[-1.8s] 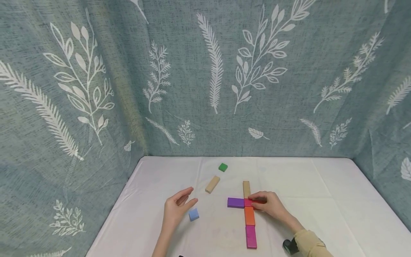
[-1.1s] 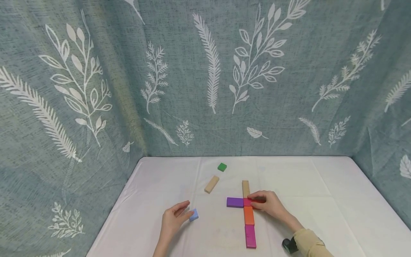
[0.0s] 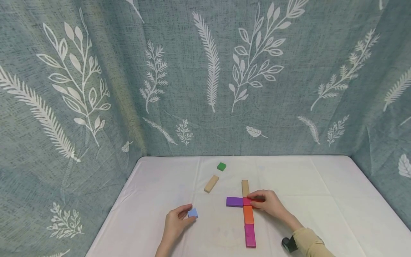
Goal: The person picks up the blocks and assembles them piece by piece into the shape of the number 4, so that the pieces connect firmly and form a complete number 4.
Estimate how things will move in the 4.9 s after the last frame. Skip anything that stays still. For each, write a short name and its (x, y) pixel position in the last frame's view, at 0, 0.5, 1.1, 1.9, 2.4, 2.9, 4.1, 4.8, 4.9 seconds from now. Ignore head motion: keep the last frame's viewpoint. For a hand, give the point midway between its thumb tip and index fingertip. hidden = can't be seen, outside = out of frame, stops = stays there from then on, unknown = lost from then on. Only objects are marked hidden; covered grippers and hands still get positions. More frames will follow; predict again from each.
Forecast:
light blue square block: (193, 213) (193, 213) (193, 213) (202, 201) (207, 196) (214, 196) (221, 200) stops
left hand: (187, 209) (188, 210) (188, 210) (196, 197) (202, 192) (209, 193) (216, 197) stops

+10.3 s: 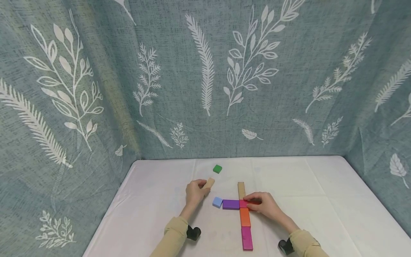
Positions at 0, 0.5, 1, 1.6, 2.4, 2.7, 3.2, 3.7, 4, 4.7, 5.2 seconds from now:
long natural wood block: (208, 186) (208, 186) (208, 187) (214, 178) (222, 170) (224, 172) (223, 181) (224, 187) stops
left hand: (200, 183) (200, 183) (200, 184) (205, 176) (213, 168) (215, 171) (215, 179) (215, 184) (215, 186) stops

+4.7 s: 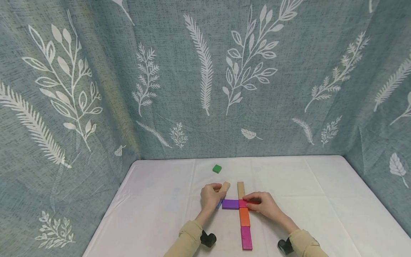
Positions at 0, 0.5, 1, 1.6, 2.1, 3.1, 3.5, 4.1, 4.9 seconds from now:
left hand: (215, 188) (215, 188) (215, 188) (216, 187) (214, 181) (211, 166) (208, 159) (206, 150) (207, 153)

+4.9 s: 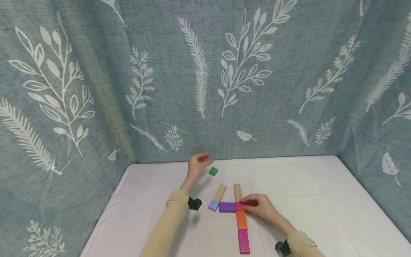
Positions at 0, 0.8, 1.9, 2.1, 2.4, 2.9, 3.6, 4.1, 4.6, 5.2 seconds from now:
green square block: (213, 171) (213, 171) (213, 171) (213, 171) (214, 171) (212, 170) (210, 164) (215, 160) (222, 157) (227, 161)
left hand: (203, 156) (204, 168) (205, 170) (205, 170) (205, 170) (204, 169) (202, 163) (206, 159) (213, 157) (218, 160)

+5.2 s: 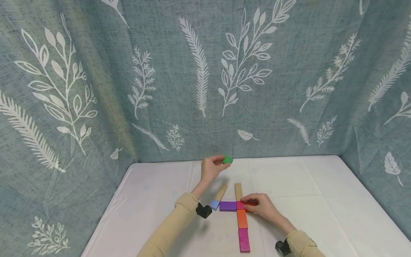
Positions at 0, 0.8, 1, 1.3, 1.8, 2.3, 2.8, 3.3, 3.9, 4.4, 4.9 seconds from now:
green square block: (227, 160) (229, 170) (228, 173) (228, 176) (227, 178) (227, 180) (226, 179) (227, 179) (227, 179) (226, 182) hidden
left hand: (219, 160) (221, 170) (220, 172) (220, 175) (219, 177) (219, 179) stops

